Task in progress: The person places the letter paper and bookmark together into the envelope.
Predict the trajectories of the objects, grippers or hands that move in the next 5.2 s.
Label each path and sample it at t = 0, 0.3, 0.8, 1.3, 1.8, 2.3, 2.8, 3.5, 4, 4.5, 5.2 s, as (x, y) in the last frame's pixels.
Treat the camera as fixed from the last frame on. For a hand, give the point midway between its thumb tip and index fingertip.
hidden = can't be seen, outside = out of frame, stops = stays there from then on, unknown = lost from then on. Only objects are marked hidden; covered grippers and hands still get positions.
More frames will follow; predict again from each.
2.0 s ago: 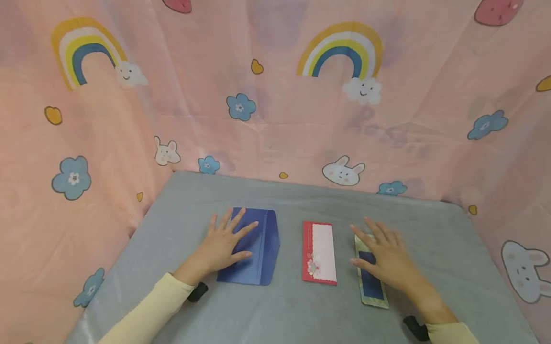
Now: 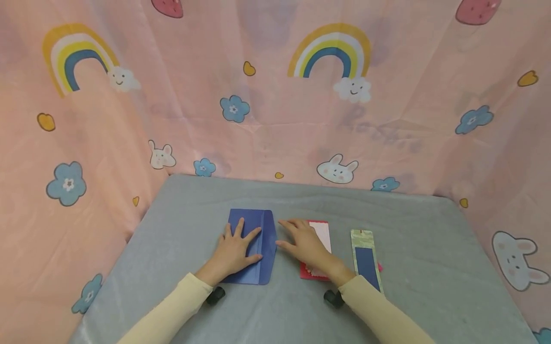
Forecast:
right hand: (285, 230) (280, 230) (276, 230) (273, 231) (271, 231) (270, 232) (270, 231) (271, 231) (270, 231) (271, 231) (284, 226)

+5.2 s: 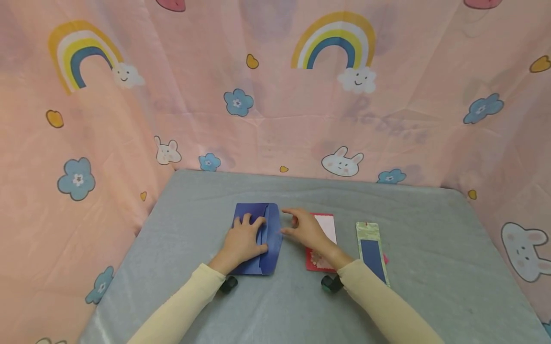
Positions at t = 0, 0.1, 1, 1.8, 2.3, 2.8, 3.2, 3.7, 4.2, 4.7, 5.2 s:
right hand: (289, 220) (291, 220) (323, 228) (337, 232) (336, 233) (337, 234) (337, 234) (337, 232) (337, 227) (337, 222) (331, 222)

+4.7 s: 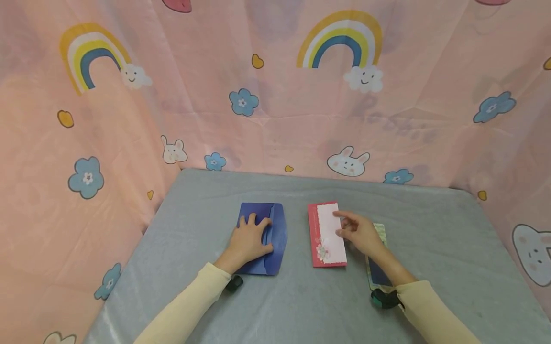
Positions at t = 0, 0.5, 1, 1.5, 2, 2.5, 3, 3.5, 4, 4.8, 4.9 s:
red and white floral letter paper: (327, 234) (321, 234) (313, 233) (303, 234) (295, 235) (290, 236) (286, 236) (280, 237) (277, 236) stops
right hand: (342, 222) (336, 223) (328, 222) (319, 223) (310, 223) (305, 225) (301, 224) (296, 225) (294, 225) (289, 225) (288, 225)

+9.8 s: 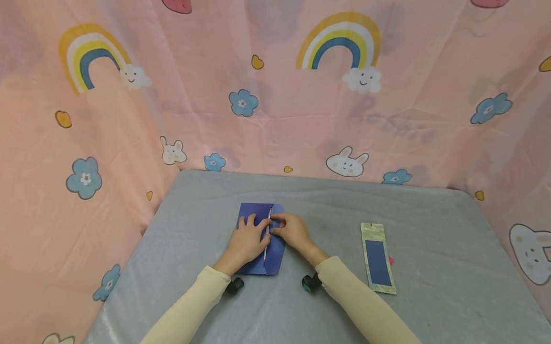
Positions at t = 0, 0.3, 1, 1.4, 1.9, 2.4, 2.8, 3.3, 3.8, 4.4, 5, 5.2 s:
right hand: (279, 223) (278, 222) (277, 223) (277, 223) (279, 222) (286, 219) (297, 218) (321, 219) (349, 222) (373, 229) (379, 238) (378, 240)

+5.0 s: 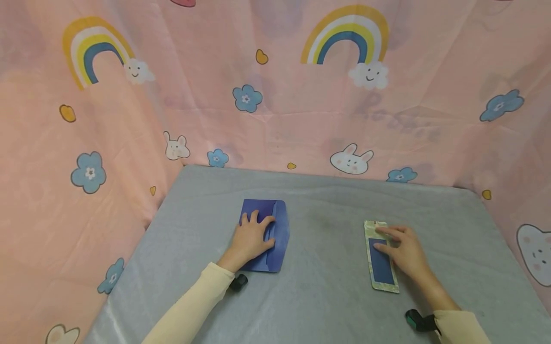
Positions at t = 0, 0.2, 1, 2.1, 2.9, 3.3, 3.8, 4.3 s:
green and blue bookmark: (381, 256) (381, 256) (381, 256) (381, 253) (373, 250) (368, 250) (354, 249) (344, 248)
right hand: (382, 236) (382, 239) (380, 236) (379, 232) (372, 229) (365, 230) (357, 231) (346, 230)

